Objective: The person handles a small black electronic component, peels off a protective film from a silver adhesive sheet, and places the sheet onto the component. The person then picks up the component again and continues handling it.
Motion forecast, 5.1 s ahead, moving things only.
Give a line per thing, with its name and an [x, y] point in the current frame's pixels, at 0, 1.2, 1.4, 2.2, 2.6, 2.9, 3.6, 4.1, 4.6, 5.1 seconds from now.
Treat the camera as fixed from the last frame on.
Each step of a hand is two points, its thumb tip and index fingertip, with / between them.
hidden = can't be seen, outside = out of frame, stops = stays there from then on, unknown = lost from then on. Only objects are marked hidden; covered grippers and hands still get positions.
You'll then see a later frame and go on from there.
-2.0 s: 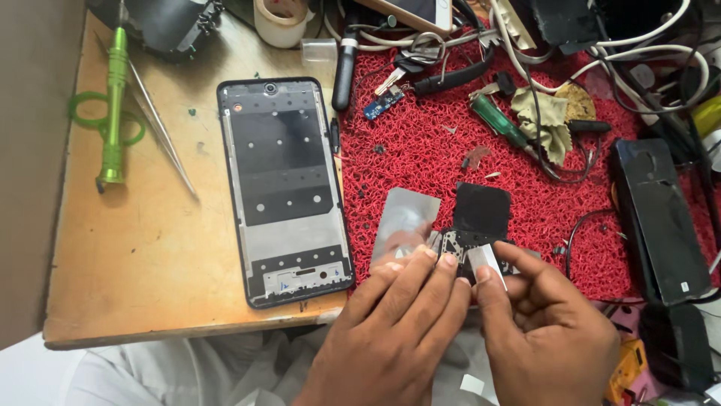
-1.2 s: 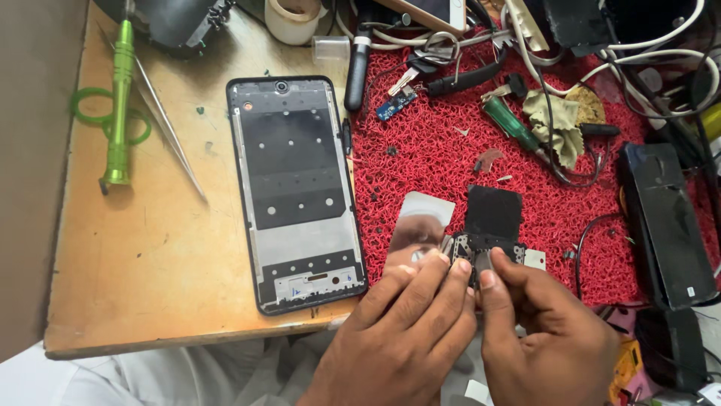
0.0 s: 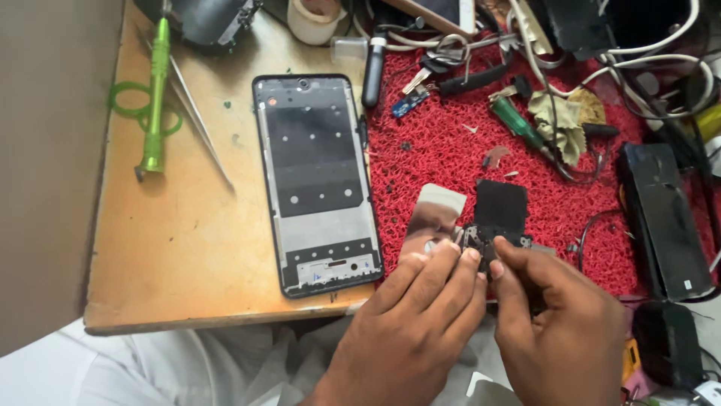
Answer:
black phone board cover with flap: [496, 228] [496, 228] [496, 228] [496, 228] [496, 228] [496, 228] [496, 228] [499, 209] [455, 166] [455, 166]
shiny silver adhesive sheet: [435, 223] [435, 223] [435, 223] [435, 223] [435, 223] [435, 223] [435, 223] [491, 273] [526, 295] [532, 355]
single-edge razor blade: [489, 256] [530, 249] [534, 245] [491, 257] [548, 261] [522, 256] [561, 213] [551, 205] stops
left hand: [461, 324]/[475, 273] [466, 312]/[487, 268] [477, 303]/[498, 261] [475, 318]/[510, 271] [495, 310]/[508, 270] [491, 312]/[508, 269] [535, 315]/[534, 280] [537, 226]/[522, 216] [562, 267]/[542, 223] outside/[569, 342]
right hand: [500, 265]/[505, 242] [562, 268]/[560, 224] [579, 258]/[575, 224] [533, 266]/[533, 245] [577, 267]/[577, 236] [557, 265]/[559, 239] [602, 228]/[613, 213] [536, 324]/[548, 292] [602, 323]/[592, 305] [573, 375]/[557, 349]

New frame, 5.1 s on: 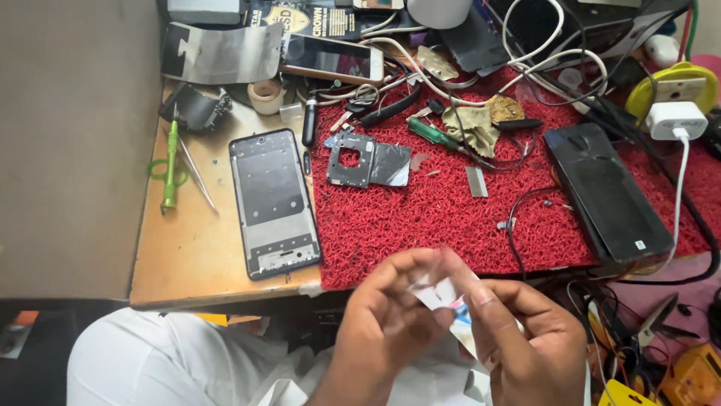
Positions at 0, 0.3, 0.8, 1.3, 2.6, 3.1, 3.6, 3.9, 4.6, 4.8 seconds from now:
shiny silver adhesive sheet: [448, 298] [410, 255] [451, 255] [474, 322] [483, 321] [504, 310] [538, 301] [553, 297] [577, 323] [581, 306]
left hand: [439, 321]/[431, 261] [424, 315]/[431, 281] [452, 301]/[398, 242] [464, 350]/[458, 310] [451, 369]/[446, 340] [453, 347]/[436, 340] [451, 336]/[443, 325] [450, 362]/[454, 350] [478, 363]/[457, 346] [464, 336]/[461, 319]
right hand: [484, 310]/[473, 291] [483, 319]/[465, 303] [494, 320]/[475, 305] [493, 347]/[480, 332] [485, 364]/[481, 351] [501, 369]/[488, 323] [498, 373]/[502, 337] [509, 375]/[502, 332] [503, 379]/[499, 343] [506, 381]/[510, 362]

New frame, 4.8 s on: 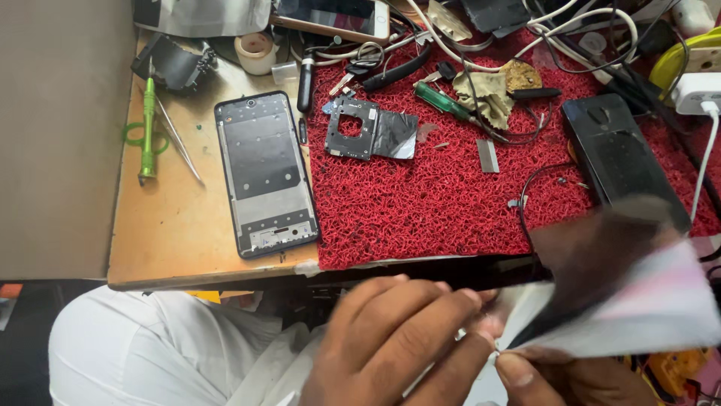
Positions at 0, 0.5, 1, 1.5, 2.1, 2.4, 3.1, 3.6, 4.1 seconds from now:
shiny silver adhesive sheet: [603, 295] [614, 319] [617, 319] [618, 315] [595, 304] [575, 295] [532, 300] [546, 306] [623, 328]
left hand: [494, 336]/[496, 320] [472, 373]/[482, 360] [505, 365]/[504, 385] [506, 384]/[499, 381] outside/[501, 375] [484, 350]/[506, 343] [497, 401]/[495, 401] outside/[500, 398] [546, 391]/[515, 384]
right hand: [512, 368]/[516, 348] [528, 385]/[522, 364] [507, 393]/[498, 363] [517, 387]/[504, 353] [529, 390]/[513, 347] [540, 395]/[519, 362] [527, 403]/[514, 386] outside/[506, 384] [526, 388]/[504, 369]

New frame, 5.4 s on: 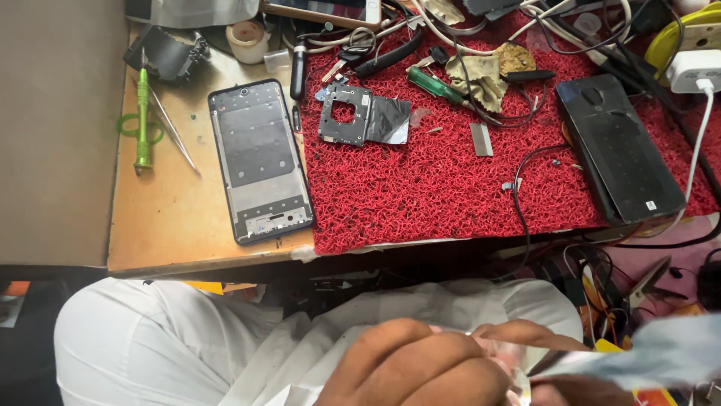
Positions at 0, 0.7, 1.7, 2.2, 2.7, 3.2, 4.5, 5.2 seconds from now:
shiny silver adhesive sheet: [620, 361] [602, 338] [470, 383] [451, 387] [435, 369] [463, 395] [397, 179] [443, 180]
single-edge razor blade: [481, 140] [481, 140] [481, 140] [481, 140] [481, 140] [481, 140] [435, 225] [454, 219]
left hand: [515, 379]/[498, 376] outside/[487, 372] outside/[467, 392] outside/[462, 380] [438, 395]/[442, 357] outside/[438, 399] [393, 181]/[396, 177] [419, 193]/[419, 184]
right hand: [536, 389]/[512, 373] [557, 376]/[518, 354] outside/[500, 398] outside/[496, 374] [472, 372]/[480, 357] outside/[491, 396] [452, 247]/[455, 236] [464, 233]/[470, 219]

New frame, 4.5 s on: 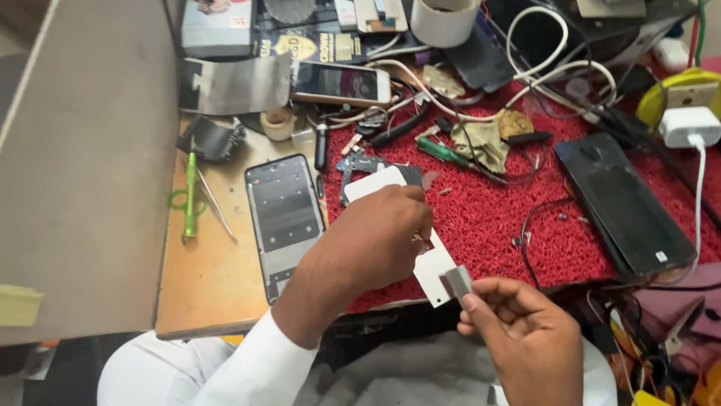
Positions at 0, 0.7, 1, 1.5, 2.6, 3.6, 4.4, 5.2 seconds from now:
shiny silver adhesive sheet: [419, 242] [462, 243] [465, 242] [450, 251] [439, 246] [433, 247] [429, 248] [425, 244]
single-edge razor blade: [457, 282] [481, 278] [493, 266] [471, 251] [451, 250] [445, 249] [444, 256] [430, 254]
left hand: [415, 245]/[418, 241] [440, 256]/[440, 248] [450, 259]/[444, 256] [451, 244]/[442, 242] [438, 241]/[427, 241] [428, 241]/[420, 240] [424, 241]/[416, 242] [420, 240]/[412, 242]
right hand: [475, 303]/[478, 292] [486, 291]/[491, 276] [494, 278]/[499, 264] [473, 260]/[474, 250] [460, 256]/[462, 244] [456, 253]/[457, 243] [457, 260]/[460, 249] [444, 262]/[446, 253]

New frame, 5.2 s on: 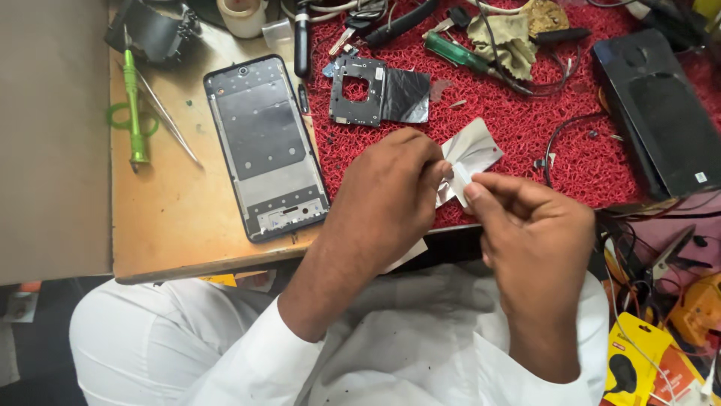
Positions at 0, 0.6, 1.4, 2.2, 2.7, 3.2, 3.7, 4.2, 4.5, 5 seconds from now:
black phone board cover with flap: [380, 94] [380, 94] [380, 94] [380, 94] [380, 94] [386, 100] [409, 115] [471, 206] [471, 230] [479, 254]
shiny silver adhesive sheet: [453, 171] [452, 172] [452, 181] [434, 180] [436, 184] [628, 127] [413, 260] [420, 271] [424, 269] [441, 276]
single-edge razor blade: [461, 183] [456, 196] [457, 190] [529, 155] hidden hidden hidden hidden hidden hidden
small silver square cutout: hidden hidden hidden [411, 119] [426, 139] [441, 160] stops
left hand: [446, 167]/[436, 170] [442, 165]/[434, 169] [440, 164]/[433, 166] [408, 134]/[405, 118] [410, 149]/[405, 131] [340, 118]/[308, 93] [385, 111]/[365, 93] [401, 202]/[430, 185] [430, 227]/[445, 209] [427, 254]/[450, 243]
right hand: [472, 194]/[473, 183] [466, 195]/[468, 184] [470, 191]/[471, 183] [538, 167]/[544, 149] [471, 171]/[499, 135] [707, 122]/outside [511, 157]/[510, 111] [486, 158]/[495, 137] [494, 171]/[506, 152] [491, 219]/[498, 185]

